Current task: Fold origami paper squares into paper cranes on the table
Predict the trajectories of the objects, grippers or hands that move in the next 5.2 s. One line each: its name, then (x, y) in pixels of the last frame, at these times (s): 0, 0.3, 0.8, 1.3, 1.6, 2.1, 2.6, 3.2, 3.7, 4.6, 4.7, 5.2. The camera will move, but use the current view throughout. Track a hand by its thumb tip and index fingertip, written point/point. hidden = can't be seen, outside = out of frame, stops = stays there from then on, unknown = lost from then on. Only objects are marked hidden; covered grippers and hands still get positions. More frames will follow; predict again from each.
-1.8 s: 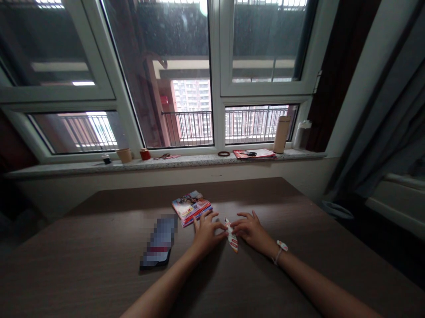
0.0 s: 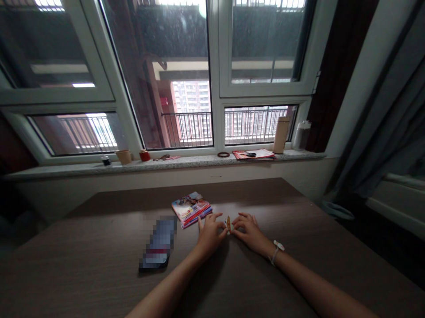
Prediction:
left hand: (227, 230)/(227, 232) (227, 234)/(226, 233) (226, 229)/(227, 229) (223, 229)/(226, 232) (224, 229)/(225, 232) (226, 230)/(225, 232) (226, 229)/(226, 229) (227, 229)/(226, 228) (227, 229)/(224, 224) (227, 229)/(225, 228) stops

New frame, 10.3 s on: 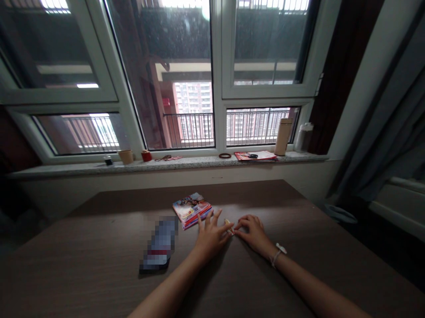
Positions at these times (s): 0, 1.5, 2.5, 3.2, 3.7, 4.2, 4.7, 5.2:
folded patterned origami paper: (229, 227) (230, 231) (229, 232) (229, 233) (230, 233) (229, 232) (230, 232) (229, 236)
left hand: (231, 234)/(232, 224) (228, 235)/(226, 224) (225, 235)/(223, 224) (235, 245)/(234, 230) (231, 239)/(228, 228) (221, 232)/(222, 226) (223, 230)/(224, 222) (222, 232)/(223, 231)

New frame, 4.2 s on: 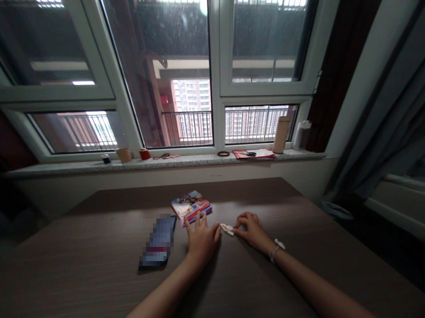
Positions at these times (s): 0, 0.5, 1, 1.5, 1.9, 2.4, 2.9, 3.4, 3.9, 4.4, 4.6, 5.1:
folded patterned origami paper: (227, 229) (228, 229) (228, 233) (228, 225) (229, 227) (229, 220) (230, 221) (230, 219) (231, 219) (232, 220) stops
left hand: (220, 229)/(220, 223) (221, 226)/(222, 219) (221, 229)/(222, 228) (225, 227)/(222, 214) (225, 224)/(226, 222) (226, 227)/(226, 228) (228, 230)/(229, 232) (227, 228)/(228, 228) (225, 225)/(224, 221) (229, 228)/(231, 224) (230, 230)/(232, 225) (231, 232)/(231, 229)

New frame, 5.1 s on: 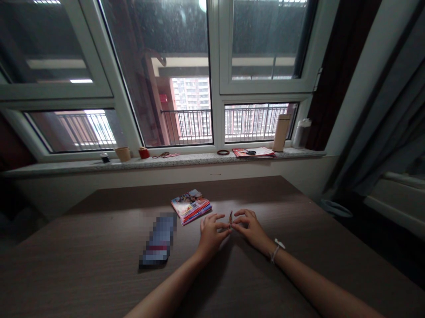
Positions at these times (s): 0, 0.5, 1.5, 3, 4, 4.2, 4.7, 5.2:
left hand: (230, 230)/(231, 228) (225, 227)/(228, 225) (225, 225)/(226, 225) (225, 223)/(227, 222) (226, 225)/(227, 223) stops

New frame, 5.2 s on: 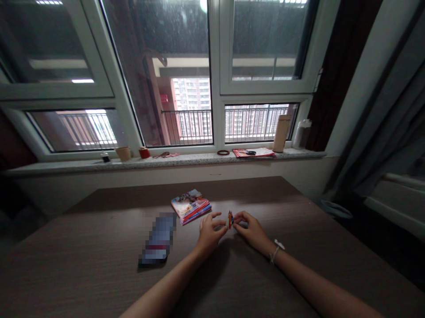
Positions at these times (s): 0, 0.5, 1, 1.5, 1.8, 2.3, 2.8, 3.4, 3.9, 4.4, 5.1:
folded patterned origami paper: (230, 220) (230, 220) (229, 220) (232, 224) (232, 226) (233, 228) (233, 227) (232, 228) (233, 225) (231, 222) (232, 222)

